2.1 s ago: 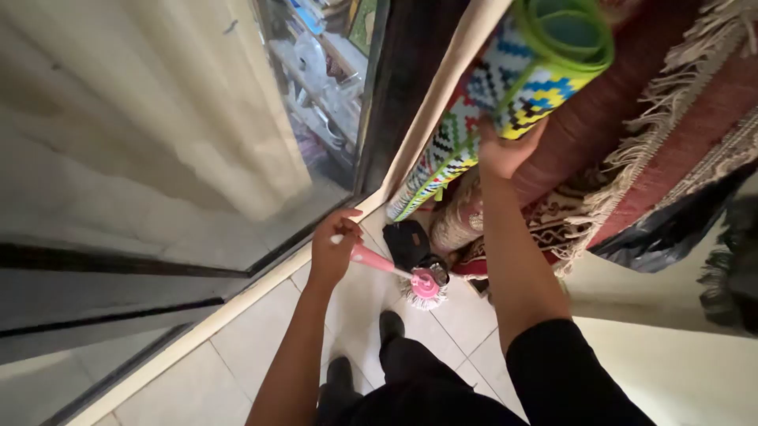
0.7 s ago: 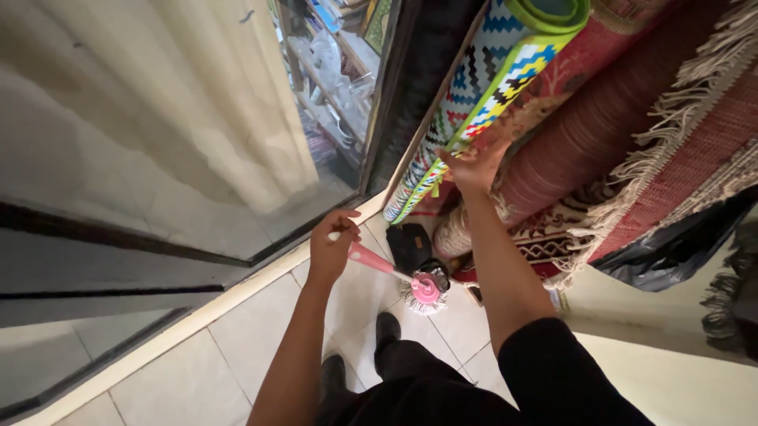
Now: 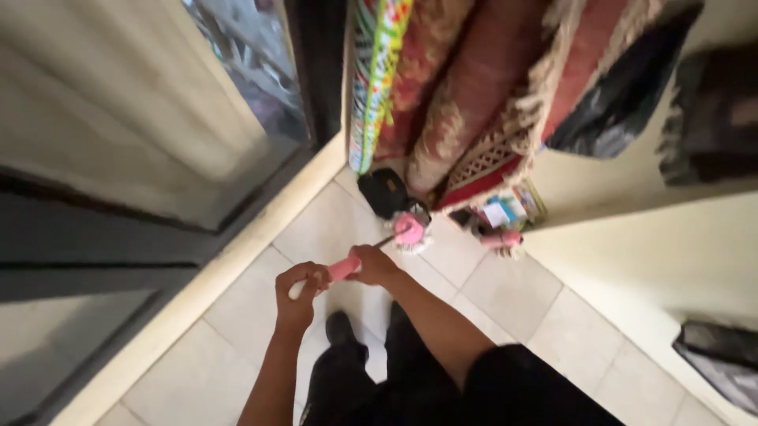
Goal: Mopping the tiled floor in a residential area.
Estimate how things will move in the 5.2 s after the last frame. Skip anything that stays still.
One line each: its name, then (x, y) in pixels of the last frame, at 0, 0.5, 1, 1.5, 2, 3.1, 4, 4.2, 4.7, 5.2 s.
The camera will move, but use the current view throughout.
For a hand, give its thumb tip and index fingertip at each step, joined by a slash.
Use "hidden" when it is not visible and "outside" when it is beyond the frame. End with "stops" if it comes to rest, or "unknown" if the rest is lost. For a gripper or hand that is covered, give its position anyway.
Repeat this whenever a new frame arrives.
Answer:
pink spin mop: (377, 246) (460, 288) (479, 284) (483, 298) (513, 367) (402, 396) outside (412, 390) outside outside
left hand: (319, 275)/(324, 284) (400, 323)/(402, 328) (448, 346)/(449, 363) (454, 368)/(456, 386) outside outside outside outside outside outside
right hand: (347, 279)/(353, 260) (427, 313)/(429, 306) (440, 308)/(442, 307) (447, 321)/(450, 321) (481, 382)/(484, 377) (383, 419)/(384, 413) outside (397, 408)/(395, 404) outside outside

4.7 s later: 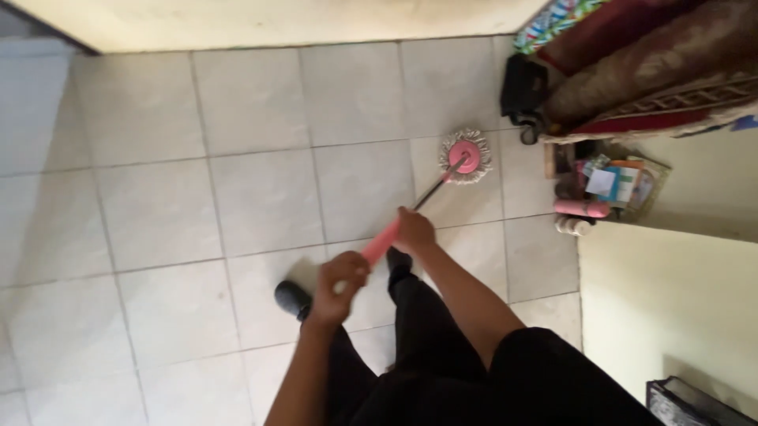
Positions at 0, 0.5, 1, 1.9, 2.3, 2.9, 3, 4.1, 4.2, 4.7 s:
pink spin mop: (413, 212) (134, 320) (187, 305) (299, 296) (65, 368) (244, 298) (261, 292) (190, 309) (102, 340) (251, 265)
left hand: (363, 272)/(360, 283) outside outside (215, 393)/(216, 389) outside (122, 404)/(156, 385) (138, 394)/(165, 378) outside/(39, 420) outside (102, 344)/(121, 354)
right hand: (396, 230)/(401, 214) (138, 355)/(143, 333) (194, 327)/(194, 308) (293, 307)/(300, 289) (54, 407)/(66, 380) (244, 312)/(253, 294) (250, 310)/(259, 289) (188, 328)/(190, 312) (100, 369)/(104, 349) (227, 290)/(236, 274)

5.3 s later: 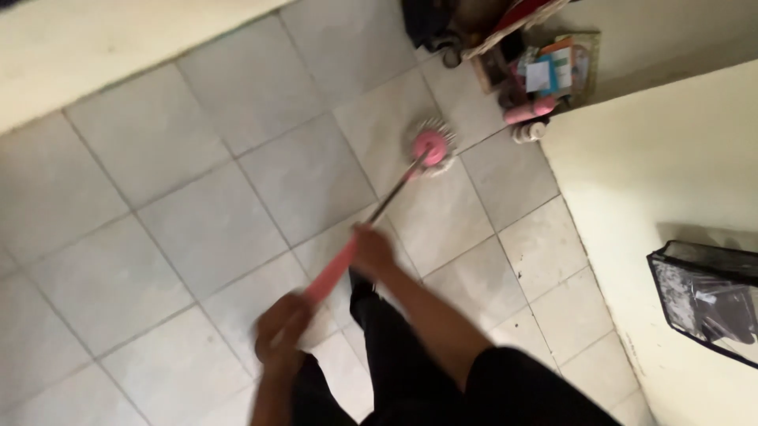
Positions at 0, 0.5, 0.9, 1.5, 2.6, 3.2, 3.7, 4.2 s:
pink spin mop: (371, 222) (457, 189) (429, 199) (459, 150) (375, 256) (411, 249) (554, 214) (505, 158)
left hand: (299, 316)/(302, 311) (419, 250)/(418, 257) (362, 286)/(365, 282) (440, 220)/(439, 231) (281, 351)/(292, 362) (330, 322)/(331, 335) (544, 241)/(524, 256) (456, 149)/(452, 167)
right hand: (353, 251)/(354, 229) (432, 207)/(435, 200) (400, 226)/(400, 212) (435, 173)/(436, 171) (350, 281)/(349, 268) (367, 263)/(375, 252) (502, 235)/(508, 226) (444, 183)/(449, 171)

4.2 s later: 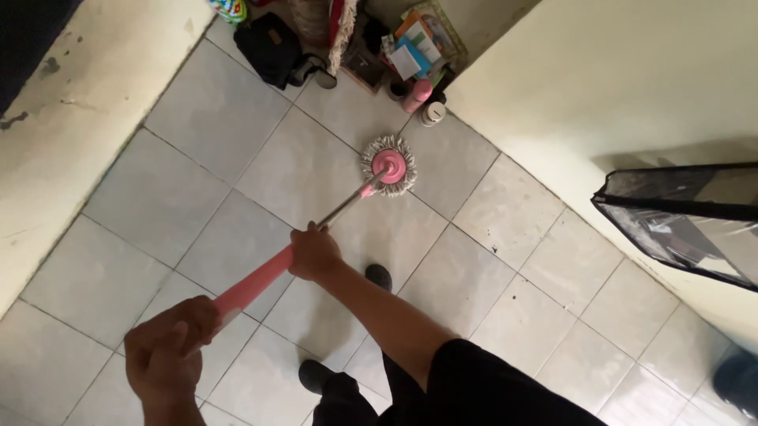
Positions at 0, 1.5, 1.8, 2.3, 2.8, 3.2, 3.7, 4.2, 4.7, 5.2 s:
pink spin mop: (320, 226) (427, 214) (421, 201) (391, 182) (466, 219) (429, 206) (306, 304) (231, 369) (336, 236) (300, 311)
left hand: (183, 333)/(195, 344) (354, 273)/(359, 289) (348, 254)/(353, 273) (312, 261)/(319, 279) (418, 263)/(422, 278) (374, 274)/(377, 290) outside outside (310, 360)/(314, 372) outside
right hand: (295, 260)/(300, 241) (402, 237)/(406, 226) (394, 220)/(398, 213) (366, 209)/(370, 202) (447, 238)/(447, 229) (402, 226)/(407, 219) (289, 319)/(296, 309) (228, 388)/(227, 379) (351, 249)/(348, 242) (309, 320)/(315, 308)

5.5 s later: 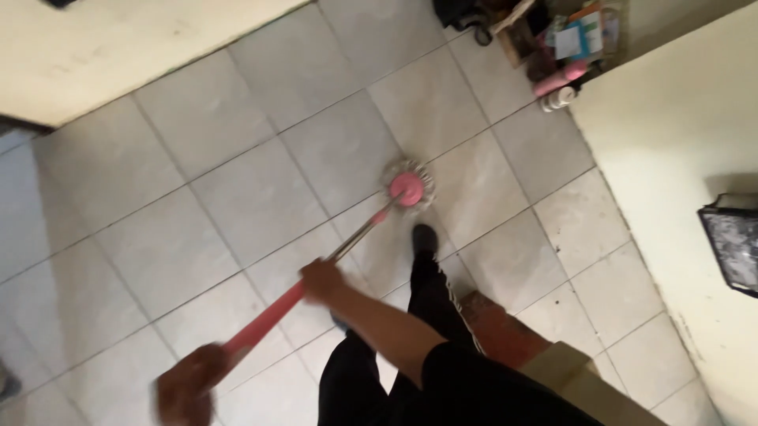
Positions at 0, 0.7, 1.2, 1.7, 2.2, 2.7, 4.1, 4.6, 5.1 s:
pink spin mop: (329, 260) (402, 231) (561, 177) (461, 235) (338, 317) (460, 254) (336, 341) outside (280, 360)
left hand: (195, 363)/(213, 354) (307, 303)/(319, 298) (533, 215)/(534, 218) (406, 275)/(404, 285) (210, 398)/(229, 405) (401, 299)/(402, 309) outside outside outside
right hand: (312, 291)/(310, 281) (374, 252)/(378, 247) (527, 208)/(534, 189) (424, 266)/(432, 248) (305, 353)/(307, 335) (418, 273)/(425, 262) (314, 355)/(317, 344) outside (268, 381)/(261, 372)

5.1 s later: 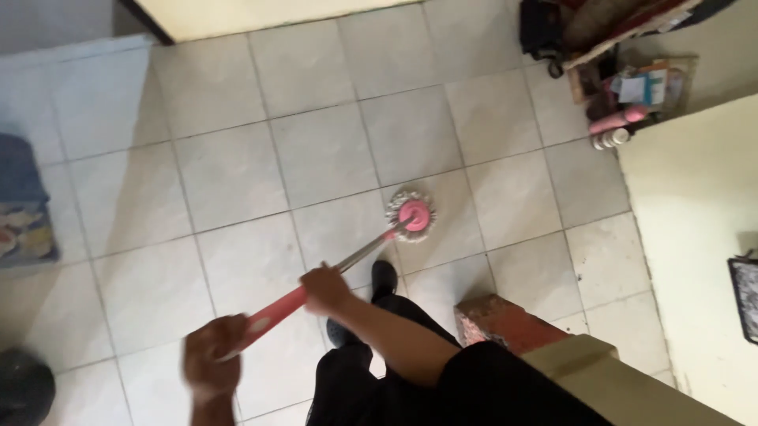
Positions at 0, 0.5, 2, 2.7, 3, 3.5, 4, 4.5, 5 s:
pink spin mop: (336, 270) (456, 206) (280, 293) (337, 287) (341, 305) outside outside outside outside
left hand: (202, 336)/(214, 359) (409, 238)/(409, 254) (239, 328)/(250, 322) (413, 293)/(393, 298) (409, 294)/(387, 303) outside outside outside outside
right hand: (313, 298)/(308, 289) (432, 231)/(436, 222) (255, 311)/(248, 283) (363, 255)/(360, 232) (355, 263)/(352, 240) outside outside outside outside

